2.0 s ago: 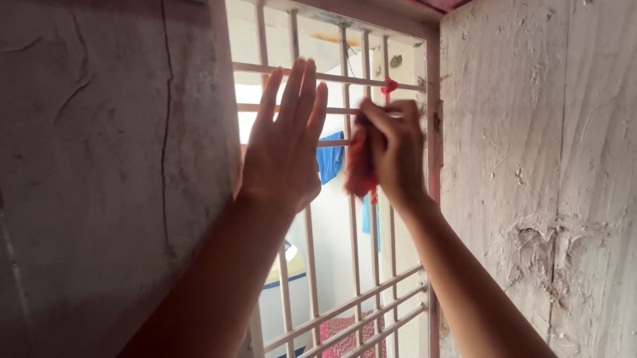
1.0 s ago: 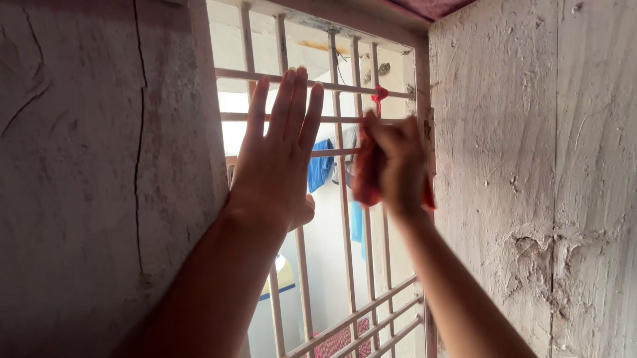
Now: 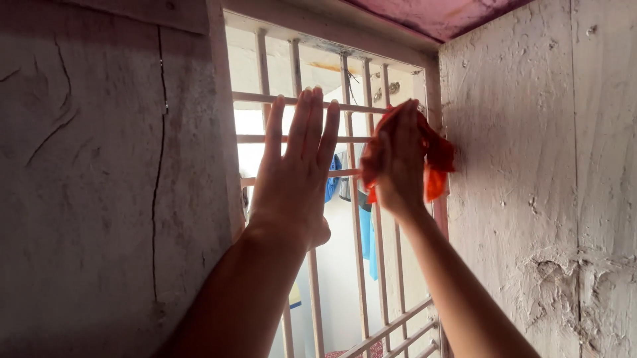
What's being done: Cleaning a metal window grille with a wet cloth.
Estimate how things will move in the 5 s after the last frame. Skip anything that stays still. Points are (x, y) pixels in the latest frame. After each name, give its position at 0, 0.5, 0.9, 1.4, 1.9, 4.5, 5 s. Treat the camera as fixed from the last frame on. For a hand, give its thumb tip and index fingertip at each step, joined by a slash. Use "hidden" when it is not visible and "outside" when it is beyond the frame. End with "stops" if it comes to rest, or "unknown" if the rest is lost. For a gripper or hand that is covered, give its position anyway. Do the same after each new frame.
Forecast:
orange-red cloth: (418, 147) (382, 172) (373, 189) (353, 192) (327, 183) (308, 218) (312, 205)
left hand: (311, 209)/(331, 109) (310, 206)/(331, 107) (308, 214)/(327, 107) (297, 210)/(315, 115) (297, 200)/(306, 129) unknown
right hand: (380, 135)/(389, 106) (390, 169)/(375, 157) (381, 183)/(375, 159) (357, 186)/(353, 161) (325, 181)/(320, 157) (315, 198)/(321, 194) (316, 194)/(317, 186)

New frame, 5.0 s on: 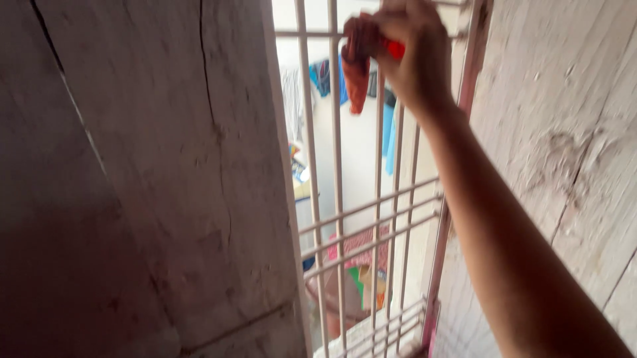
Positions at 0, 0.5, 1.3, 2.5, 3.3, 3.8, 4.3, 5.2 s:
orange-red cloth: (360, 55) (355, 48) (393, 33) (443, 55) outside (440, 12) (404, 9) outside
right hand: (365, 42)/(367, 30) (361, 44)/(361, 18) (391, 31)/(389, 9) (458, 42)/(470, 16) (389, 2)/outside (425, 36)/outside (423, 34)/(402, 1) outside

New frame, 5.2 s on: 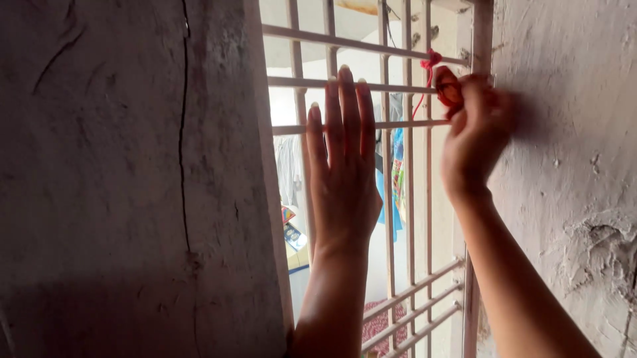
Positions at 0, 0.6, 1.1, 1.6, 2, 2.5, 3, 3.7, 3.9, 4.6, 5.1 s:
orange-red cloth: (448, 92) (441, 100) (375, 105) (314, 127) (322, 139) (328, 155) (325, 49) (413, 106) (418, 111) (406, 99) (418, 86)
left hand: (339, 153)/(359, 83) (343, 146)/(350, 84) (300, 145)/(308, 78) (283, 112)/(287, 60) (297, 120)/(267, 104) (305, 148)/(247, 68) (276, 134)/(235, 75) (267, 136)/(242, 87) (289, 139)/(253, 64) (319, 150)/(277, 61) (307, 162)/(281, 73)
right hand: (468, 111)/(459, 87) (454, 115)/(449, 94) (389, 109)/(370, 94) (296, 141)/(287, 123) (318, 148)/(311, 130) (327, 173)/(313, 160) (322, 84)/(313, 72) (414, 135)/(402, 109) (396, 137)/(406, 105) (405, 136)/(391, 104) (410, 127)/(402, 92)

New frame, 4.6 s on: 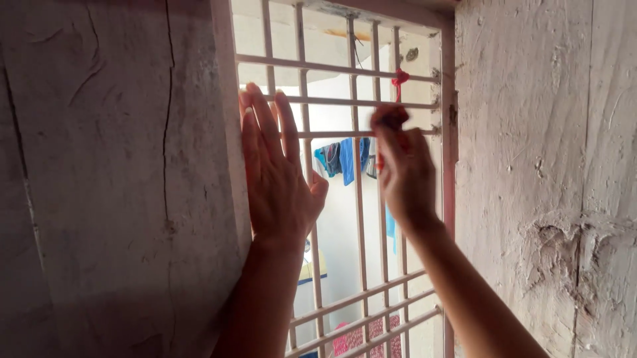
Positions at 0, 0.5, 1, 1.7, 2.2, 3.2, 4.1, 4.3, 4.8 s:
orange-red cloth: (388, 121) (400, 109) (435, 94) (413, 118) (407, 142) (400, 231) (380, 158) (385, 263) (362, 143)
left hand: (312, 165)/(274, 93) (301, 175)/(278, 101) (298, 180)/(280, 107) (290, 179)/(279, 112) (281, 175)/(274, 112) (275, 175)/(271, 117) (279, 180)/(276, 119) (280, 180)/(276, 119) (279, 185)/(278, 123)
right hand: (388, 153)/(374, 125) (395, 144)/(386, 114) (426, 115)/(432, 92) (410, 152)/(405, 129) (419, 158)/(420, 152) (421, 250)/(421, 248) (390, 176)/(381, 155) (399, 285)/(384, 260) (376, 171)/(360, 141)

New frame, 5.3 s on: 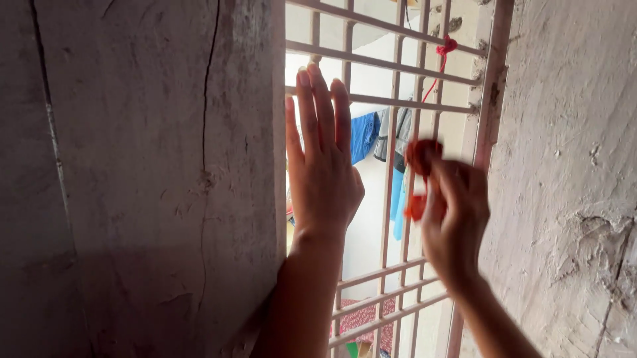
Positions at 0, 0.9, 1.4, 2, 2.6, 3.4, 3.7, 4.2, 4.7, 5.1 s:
orange-red cloth: (422, 164) (353, 76) (346, 202) (319, 283) (359, 299) (374, 306) (367, 299) (412, 296) (422, 281) (410, 275)
left hand: (322, 149)/(331, 78) (361, 128)/(324, 73) (308, 117)/(290, 89) (302, 138)/(315, 58) (325, 322)/(320, 259) (328, 355)/(315, 289) (315, 353)/(308, 288) (315, 357)/(303, 292) (347, 344)/(314, 287) (348, 340)/(309, 288)
right hand: (434, 180)/(433, 154) (359, 109)/(362, 77) (362, 215)/(349, 194) (319, 323)/(311, 295) (365, 323)/(356, 298) (374, 310)/(382, 290) (359, 315)/(358, 300) (409, 295)/(413, 282) (422, 284)/(425, 268) (418, 281)/(421, 263)

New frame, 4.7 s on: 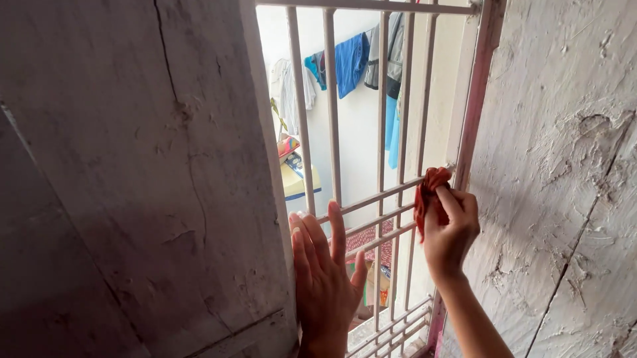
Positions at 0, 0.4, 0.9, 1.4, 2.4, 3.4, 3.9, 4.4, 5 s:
orange-red cloth: (429, 197) (417, 192) (451, 202) (420, 243) (398, 233) (340, 266) (313, 225) (322, 242) (371, 252)
left hand: (362, 253)/(329, 207) (362, 250)/(325, 209) (363, 253)/(325, 213) (363, 251)/(326, 211) (334, 260)/(326, 214) (307, 273)/(297, 223) (315, 266)/(300, 227) (304, 267)/(294, 232) (310, 265)/(298, 236)
right hand: (428, 200)/(432, 185) (425, 197)/(428, 180) (456, 209)/(460, 190) (439, 249)/(441, 232) (400, 228)/(411, 213) (348, 264)/(345, 243) (313, 251)/(311, 227) (324, 268)/(316, 250) (368, 249)/(366, 230)

